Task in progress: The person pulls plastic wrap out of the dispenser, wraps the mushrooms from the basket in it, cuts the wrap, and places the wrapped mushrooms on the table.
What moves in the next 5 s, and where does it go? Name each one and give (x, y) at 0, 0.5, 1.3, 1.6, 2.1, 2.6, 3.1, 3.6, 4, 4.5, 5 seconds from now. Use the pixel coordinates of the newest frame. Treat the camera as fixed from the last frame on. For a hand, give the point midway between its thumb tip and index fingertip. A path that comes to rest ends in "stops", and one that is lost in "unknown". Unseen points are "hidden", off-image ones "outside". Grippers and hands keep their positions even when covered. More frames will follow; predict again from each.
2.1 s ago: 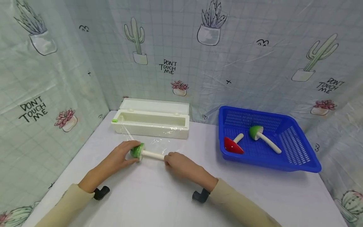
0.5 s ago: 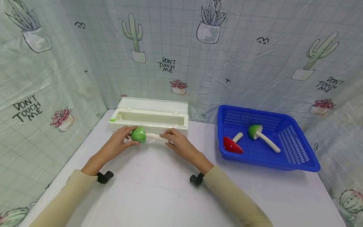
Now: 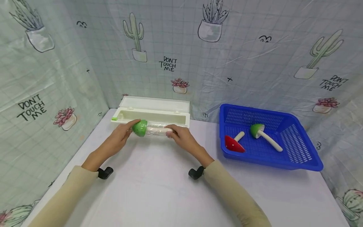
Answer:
green-capped toy mushroom: (149, 129) (152, 122) (153, 119) (154, 111) (154, 103) (154, 97) (150, 93) (150, 92) (149, 89) (150, 84) (150, 82)
clear plastic wrap sheet: (157, 131) (158, 125) (159, 124) (159, 116) (159, 111) (160, 107) (156, 103) (156, 101) (156, 99) (156, 95) (156, 93)
left hand: (134, 127) (135, 116) (141, 117) (144, 108) (146, 98) (146, 91) (142, 88) (142, 85) (141, 83) (142, 77) (141, 75)
right hand: (164, 131) (165, 123) (167, 122) (166, 114) (168, 104) (169, 98) (166, 93) (166, 92) (166, 89) (165, 85) (166, 83)

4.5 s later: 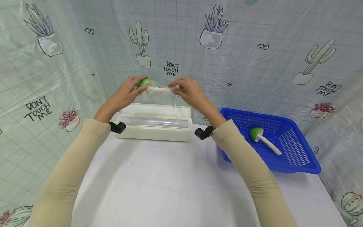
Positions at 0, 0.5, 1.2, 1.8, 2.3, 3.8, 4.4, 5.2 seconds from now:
green-capped toy mushroom: (154, 87) (153, 85) (153, 86) (149, 144) (151, 146) (154, 154) (154, 149) (153, 146)
clear plastic wrap sheet: (159, 98) (159, 97) (159, 97) (154, 140) (159, 142) (158, 147) (157, 142) (151, 137)
left hand: (146, 81) (145, 78) (145, 80) (143, 136) (143, 139) (146, 153) (133, 136) (121, 124)
right hand: (168, 89) (169, 87) (170, 87) (165, 146) (167, 149) (171, 152) (170, 151) (142, 125)

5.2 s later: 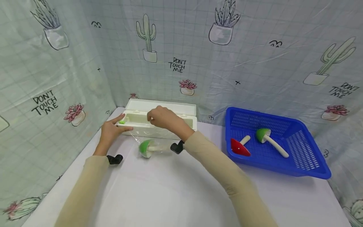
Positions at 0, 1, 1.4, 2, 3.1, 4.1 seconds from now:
clear plastic wrap sheet: (157, 142) (157, 142) (157, 142) (157, 142) (147, 144) (148, 143)
small green cutter slider: (122, 122) (173, 128) (192, 130) (196, 132) stops
right hand: (147, 122) (135, 122) (191, 132) (196, 134) (150, 144) (148, 148)

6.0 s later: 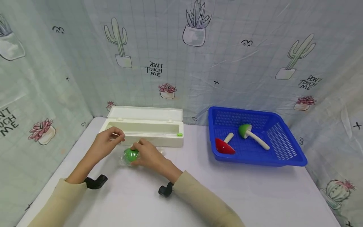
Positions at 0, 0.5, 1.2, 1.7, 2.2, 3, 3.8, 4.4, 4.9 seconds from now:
green-capped toy mushroom: (132, 155) (132, 156) (136, 153) (136, 154) (137, 156) (141, 152) (147, 154) (154, 155) (154, 156)
clear plastic wrap sheet: (126, 156) (127, 157) (131, 153) (130, 156) (136, 157) (149, 151) (148, 153) (154, 155) (154, 157)
left hand: (123, 137) (126, 142) (126, 143) (127, 151) (131, 155) (136, 154) (145, 154) (152, 149) (149, 154)
right hand: (130, 158) (130, 159) (133, 155) (133, 156) (139, 147) (155, 135) (150, 158) (159, 165) (160, 165)

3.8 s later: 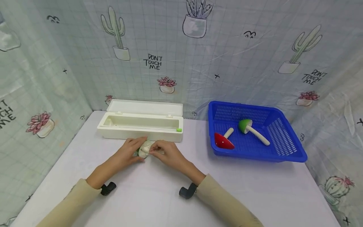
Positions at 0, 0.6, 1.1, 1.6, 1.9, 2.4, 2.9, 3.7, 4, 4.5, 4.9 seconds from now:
green-capped toy mushroom: (146, 149) (153, 150) (153, 151) (153, 152) (156, 150) (157, 146) (159, 148) (162, 149) stops
clear plastic wrap sheet: (147, 148) (153, 150) (153, 152) (152, 152) (157, 151) (160, 147) (161, 150) (165, 151) stops
left hand: (143, 150) (150, 145) (148, 149) (147, 145) (149, 146) (156, 143) (158, 147) (160, 148) (161, 147) (161, 147) (158, 147)
right hand: (148, 154) (158, 160) (159, 160) (159, 161) (160, 159) (163, 149) (166, 149) (169, 151) (169, 150) (168, 150) (172, 151)

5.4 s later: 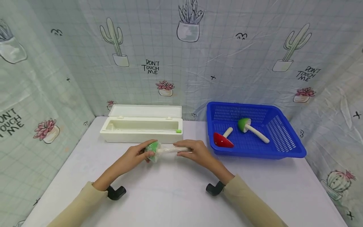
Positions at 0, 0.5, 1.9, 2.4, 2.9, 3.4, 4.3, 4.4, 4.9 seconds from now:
green-capped toy mushroom: (160, 150) (161, 148) (198, 120) (200, 124) (198, 125) (196, 119) stops
clear plastic wrap sheet: (162, 151) (164, 149) (198, 122) (200, 125) (198, 126) (196, 119) stops
left hand: (154, 148) (156, 146) (196, 112) (199, 117) (195, 118) (163, 119) (135, 130) stops
right hand: (175, 151) (182, 152) (201, 133) (201, 136) (199, 139) (188, 134) (170, 131) (169, 132) (169, 127)

